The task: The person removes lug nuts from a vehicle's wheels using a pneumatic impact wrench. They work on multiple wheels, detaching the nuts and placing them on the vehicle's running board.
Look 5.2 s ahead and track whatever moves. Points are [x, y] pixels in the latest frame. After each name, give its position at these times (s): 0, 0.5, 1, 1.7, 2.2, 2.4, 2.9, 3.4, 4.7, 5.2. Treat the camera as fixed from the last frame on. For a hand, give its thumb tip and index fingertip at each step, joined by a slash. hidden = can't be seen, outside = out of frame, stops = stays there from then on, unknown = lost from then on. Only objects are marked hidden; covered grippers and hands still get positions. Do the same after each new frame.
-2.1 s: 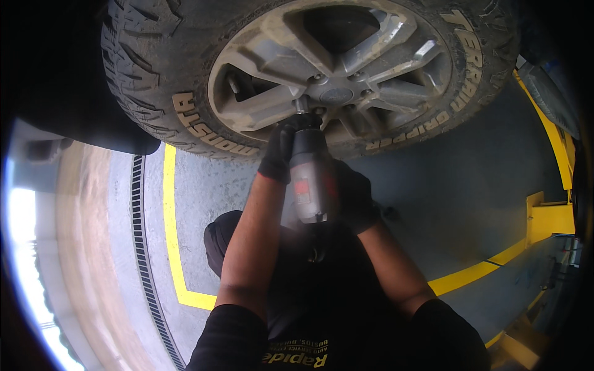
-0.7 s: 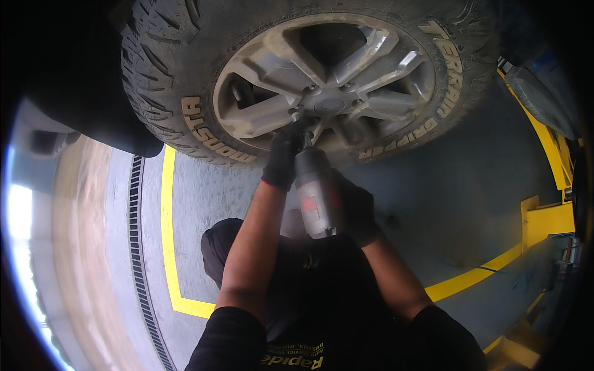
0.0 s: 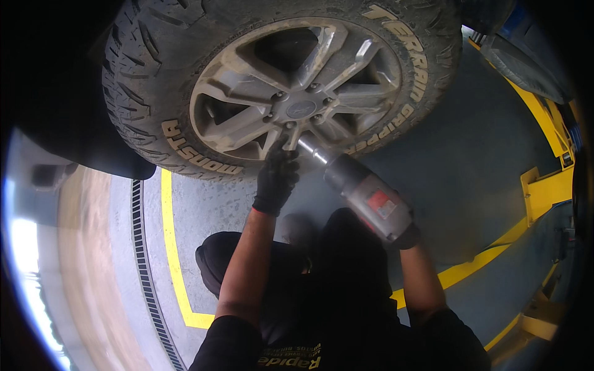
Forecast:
pneumatic impact wrench: [367, 193] [311, 187] [309, 189] [311, 185] [309, 186] [311, 187] [307, 187] [310, 185] [330, 183] [368, 203]
left hand: [288, 160]/[291, 143] [295, 144]/[305, 145] [298, 151]/[305, 145] [294, 147]/[305, 145] [292, 145]/[302, 141] [291, 145]/[302, 140] [288, 145]/[299, 139] [292, 142]/[301, 139] [309, 134]/[312, 133] [323, 140]/[326, 135]
right hand: [387, 202]/[364, 190] [319, 193]/[322, 172] [316, 192]/[321, 179] [326, 184]/[327, 177] [324, 186]/[328, 180] [323, 186]/[326, 181] [323, 185]/[325, 178] [325, 184]/[326, 178] [333, 191]/[332, 168] [374, 185]/[367, 184]

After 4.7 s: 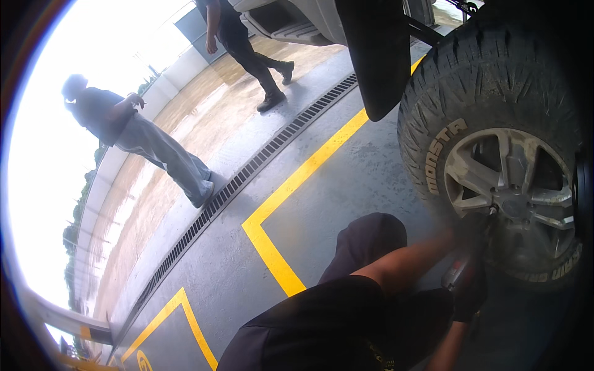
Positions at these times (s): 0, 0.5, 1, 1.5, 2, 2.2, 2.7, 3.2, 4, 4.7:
pneumatic impact wrench: [461, 264] [470, 303] outside hidden hidden hidden hidden hidden hidden outside
left hand: [482, 217]/[482, 218] [490, 233]/[492, 231] [456, 307]/[444, 312] unknown
right hand: [458, 272]/[474, 257] [485, 296]/[481, 290] outside unknown

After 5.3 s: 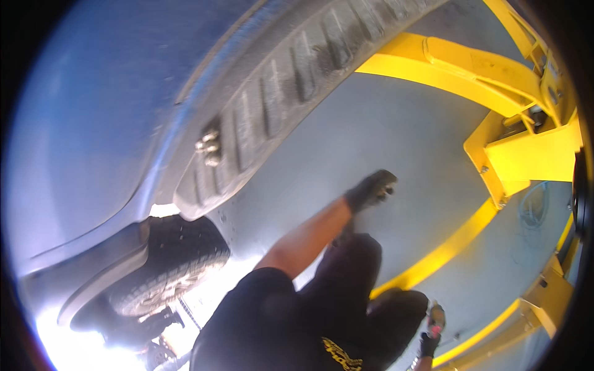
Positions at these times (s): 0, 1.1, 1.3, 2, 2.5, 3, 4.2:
pneumatic impact wrench: [435, 320] [467, 326] [473, 324] [503, 301] [373, 348] [225, 339] [174, 346]
blue air hose: hidden [447, 340] [452, 341] hidden hidden hidden outside
chrome lug nut: [382, 195] [246, 123] [247, 121] hidden hidden hidden hidden
chrome lug nut: [390, 189] [253, 109] [252, 107] hidden hidden hidden hidden
left hand: [390, 182]/[391, 186] [247, 129]/[230, 116] [246, 125]/[233, 117] [324, 335]/[314, 321] outside outside [194, 366]/[194, 364]
right hand: [421, 337]/[433, 332] [449, 351]/[462, 339] [459, 348]/[469, 339] [489, 317]/[491, 314] [331, 339]/[331, 335] [258, 359]/[260, 356] [179, 354]/[180, 350]

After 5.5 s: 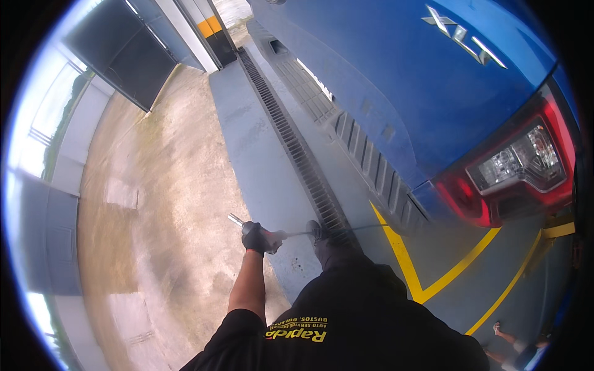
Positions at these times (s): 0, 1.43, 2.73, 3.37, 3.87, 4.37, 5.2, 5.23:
pneumatic impact wrench: [265, 238] [173, 87] outside outside [357, 12] [369, 30] [372, 38] [372, 38]
blue air hose: [343, 230] [211, 93] outside [320, 5] [344, 16] [355, 28] [343, 32] [343, 31]
left hand: [266, 231]/[261, 227] [175, 83]/[173, 82] outside outside [367, 14]/[366, 17] [377, 33]/[374, 35] [375, 37]/[376, 40] [375, 37]/[376, 40]
right hand: [404, 303]/[404, 304] [253, 100]/[258, 103] outside [329, 2]/[331, 2] [354, 14]/[357, 15] [367, 31]/[368, 32] [371, 39]/[372, 40] [371, 39]/[372, 40]

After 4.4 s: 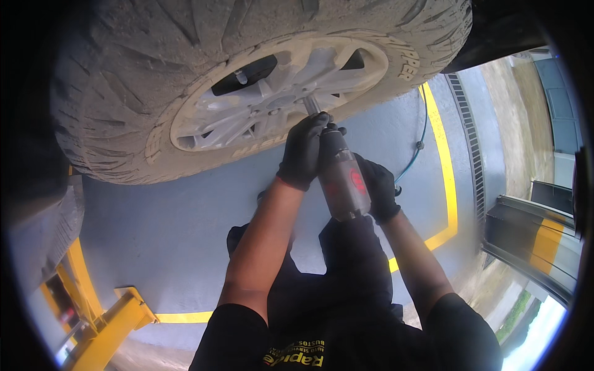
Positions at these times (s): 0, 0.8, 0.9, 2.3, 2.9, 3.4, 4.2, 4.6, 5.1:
pneumatic impact wrench: [342, 176] [329, 146] [330, 149] [364, 169] [325, 159] [321, 157] [317, 153] [330, 167] [343, 176]
blue air hose: [420, 146] [436, 167] [436, 169] [436, 165] [433, 164] [430, 157] [436, 160] stops
chrome lug nut: hidden hidden hidden [295, 98] hidden hidden hidden hidden [244, 145]
left hand: [320, 118]/[334, 117] [329, 110]/[330, 100] [329, 109]/[330, 100] [261, 116]/[277, 115] [305, 111]/[315, 112] [311, 107]/[319, 110] [315, 114]/[317, 111] [312, 114]/[313, 114] [238, 140]/[250, 137]
right hand: [347, 180]/[351, 154] [328, 158]/[333, 136] [328, 159]/[334, 136] [358, 193]/[358, 178] [331, 164]/[333, 142] [327, 156]/[328, 139] [321, 159]/[323, 144] [331, 176]/[334, 152] [342, 195]/[338, 172]

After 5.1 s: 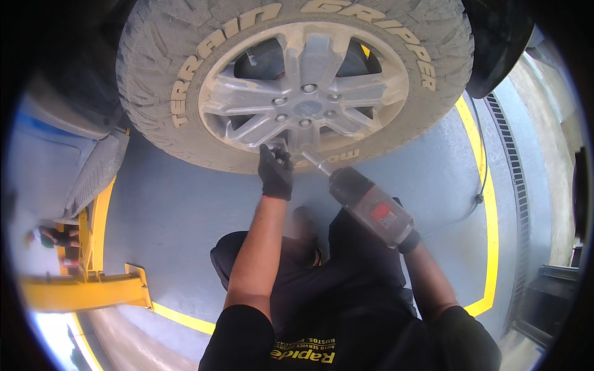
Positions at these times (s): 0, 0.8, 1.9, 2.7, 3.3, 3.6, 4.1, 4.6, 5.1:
pneumatic impact wrench: [369, 204] [320, 186] [320, 183] [331, 194] [377, 191] [360, 195] [370, 205] [392, 210] [345, 185]
blue air hose: [479, 198] [476, 193] [472, 207] [476, 213] [477, 195] [478, 197] [471, 204] [468, 210] [461, 206]
chrome lug nut: [305, 122] hidden hidden hidden hidden hidden hidden [282, 154] hidden
left hand: [272, 146]/[285, 147] [310, 139]/[322, 147] [320, 139]/[321, 138] [325, 144]/[328, 146] [295, 137]/[309, 142] [284, 145]/[297, 156] [286, 165]/[298, 175] [279, 143]/[289, 152] [300, 140]/[313, 137]
right hand: [365, 225]/[365, 198] [340, 190]/[339, 169] [331, 189]/[333, 176] [338, 204]/[341, 181] [374, 216]/[368, 198] [363, 226]/[358, 201] [369, 229]/[363, 210] [388, 230]/[388, 206] [348, 199]/[347, 172]

